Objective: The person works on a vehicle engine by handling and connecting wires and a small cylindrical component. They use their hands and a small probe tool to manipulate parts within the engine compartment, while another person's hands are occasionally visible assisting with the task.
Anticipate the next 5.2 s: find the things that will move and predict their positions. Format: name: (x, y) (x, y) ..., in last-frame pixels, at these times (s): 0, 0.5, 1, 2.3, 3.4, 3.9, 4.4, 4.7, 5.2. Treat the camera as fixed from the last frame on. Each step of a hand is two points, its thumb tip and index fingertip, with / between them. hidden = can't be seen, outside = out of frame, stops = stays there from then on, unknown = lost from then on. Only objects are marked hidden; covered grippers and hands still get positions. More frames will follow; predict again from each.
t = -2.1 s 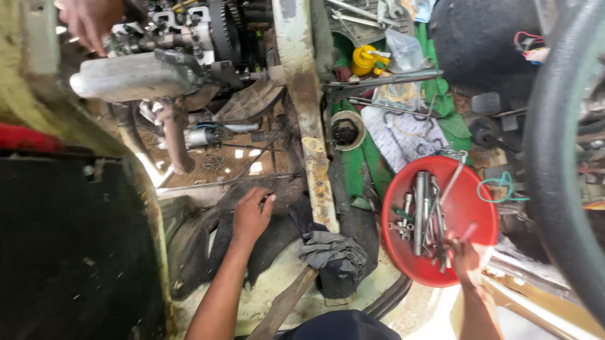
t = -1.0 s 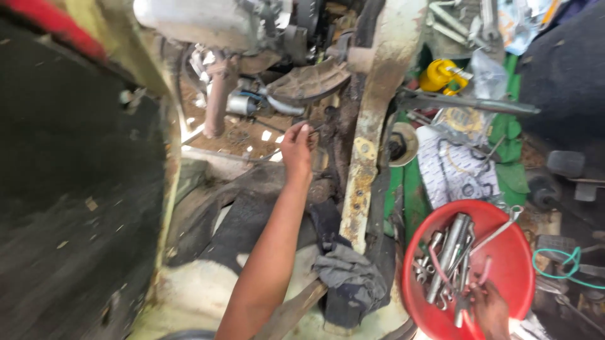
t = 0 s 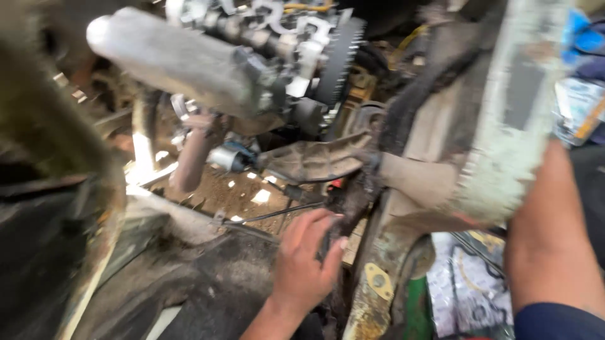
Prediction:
small white sealant tube with black end: hidden hidden hidden (246, 216) (231, 183) (223, 198) (207, 196) (203, 200) (191, 189)
small white tube cap: hidden hidden hidden (269, 206) (232, 152) (226, 169) (208, 164) (204, 168) (179, 158)
left hand: (343, 238)/(334, 216) (357, 255)/(351, 233) (332, 270)/(335, 252) (228, 230)/(229, 224) (222, 215)/(225, 218) (210, 228)/(222, 230) (198, 223)/(199, 234) (192, 225)/(199, 229) (193, 216)/(200, 222)

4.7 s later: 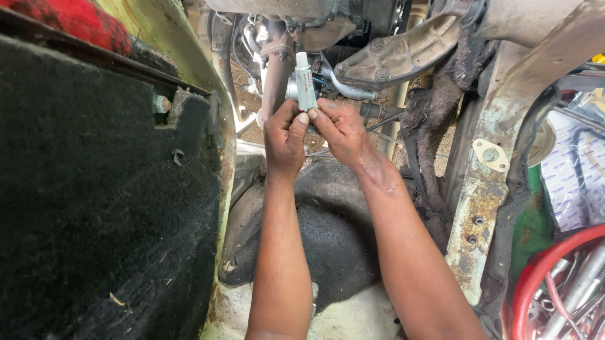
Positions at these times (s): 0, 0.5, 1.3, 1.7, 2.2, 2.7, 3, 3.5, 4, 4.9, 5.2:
small white sealant tube with black end: (305, 91) (296, 79) (299, 92) (303, 100) (322, 120) (311, 120) (308, 115) (302, 111) (295, 110) (273, 110) (270, 110)
small white tube cap: (302, 59) (282, 50) (282, 71) (308, 82) (344, 113) (336, 112) (332, 107) (329, 106) (325, 106) (304, 142) (307, 143)
left hand: (302, 113)/(306, 121) (302, 102)/(306, 113) (313, 104)/(312, 94) (312, 113)/(315, 108) (317, 118)/(316, 122) (298, 107)/(303, 125) (300, 109)/(302, 120) (293, 108)/(294, 115) (281, 104)/(286, 109) (257, 103)/(263, 105) (254, 104)/(259, 106)
right hand: (311, 112)/(306, 119) (310, 108)/(307, 117) (315, 110)/(315, 118) (319, 122)/(324, 115) (334, 92)/(346, 116) (333, 97)/(335, 110) (332, 105)/(330, 101) (329, 112)/(327, 100) (323, 113)/(322, 103) (308, 140)/(291, 99) (311, 140)/(293, 100)

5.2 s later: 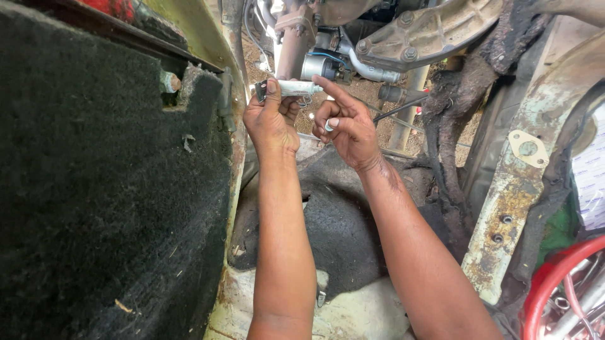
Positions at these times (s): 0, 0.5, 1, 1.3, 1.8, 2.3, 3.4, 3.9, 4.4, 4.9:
small white tube cap: (329, 127) (330, 129) (331, 138) (380, 123) hidden hidden hidden hidden hidden hidden
right hand: (333, 124)/(316, 78) (335, 125)/(317, 80) (339, 132)/(321, 98) (381, 124)/(376, 97) (380, 112)/(395, 72) (385, 98)/(392, 74) (389, 110)/(405, 61) (370, 96)/(399, 77) (384, 86)/(421, 70) (381, 89)/(416, 74)

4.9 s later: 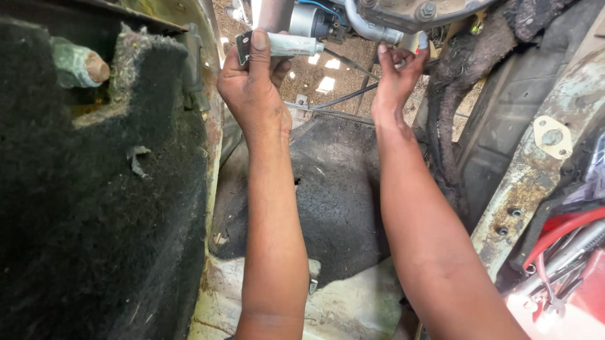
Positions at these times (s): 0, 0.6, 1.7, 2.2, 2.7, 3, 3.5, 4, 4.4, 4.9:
small white sealant tube with black end: (283, 45) (287, 46) (288, 43) (286, 45) (285, 48) (286, 47) (291, 47) (304, 48) (288, 60) (291, 60)
small white tube cap: hidden hidden hidden hidden hidden hidden hidden (377, 105) (340, 128) (339, 126)
left hand: (258, 39)/(265, 42) (262, 36)/(270, 38) (265, 35)/(271, 36) (262, 38)/(270, 40) (259, 42)/(267, 45) (260, 43)/(269, 45) (268, 41)/(277, 41) (278, 39)/(290, 32) (269, 43)/(277, 40) (273, 40)/(281, 39)
right hand: (379, 53)/(421, 37) (402, 58)/(382, 56) (370, 50)/(390, 48) (350, 47)/(405, 46) (359, 69)/(403, 44) (363, 61)/(409, 37) (413, 56)/(416, 43) (424, 78)/(371, 53) (393, 95)/(326, 73) (395, 92)/(321, 74)

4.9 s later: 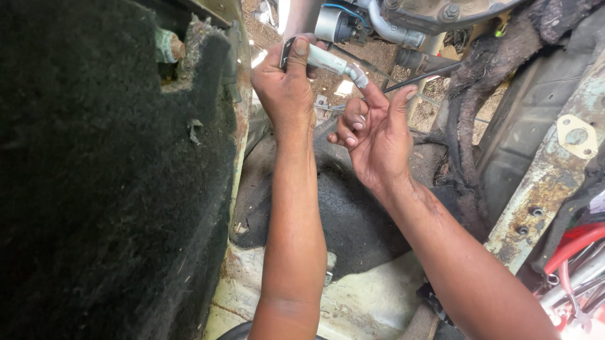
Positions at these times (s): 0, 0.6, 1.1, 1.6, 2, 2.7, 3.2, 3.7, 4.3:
small white sealant tube with black end: (319, 58) (323, 51) (319, 57) (329, 54) (330, 51) (335, 46) (333, 48) (331, 52) (323, 47)
left hand: (303, 38)/(310, 38) (303, 37)/(311, 36) (300, 42)/(308, 39) (312, 32)/(318, 34) (313, 28)/(317, 28) (319, 23)/(322, 26) (319, 29)/(321, 31) (319, 32)/(320, 36) (306, 30)/(313, 32)
right hand: (418, 87)/(346, 71) (388, 96)/(437, 34) (385, 105)/(425, 44) (372, 101)/(423, 49) (361, 78)/(427, 46) (362, 67)/(423, 47) (404, 49)/(414, 51) (452, 68)/(415, 62) (396, 67)/(430, 20)

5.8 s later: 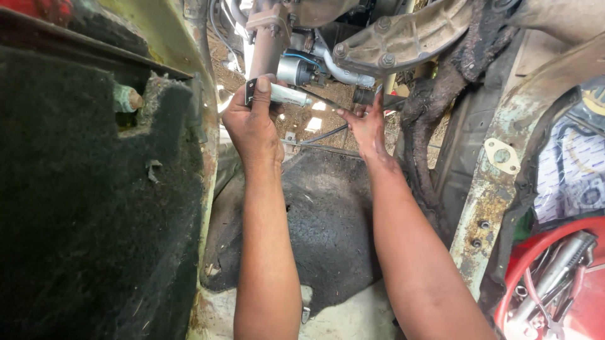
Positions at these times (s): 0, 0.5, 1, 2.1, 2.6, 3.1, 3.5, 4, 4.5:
right hand: (338, 114)/(382, 89) (335, 105)/(375, 70) (324, 128)/(368, 83) (319, 116)/(325, 98) (359, 110)/(361, 104) (358, 109)/(362, 108) (352, 108)/(360, 109) (329, 145)/(336, 123) (333, 113)/(354, 120)

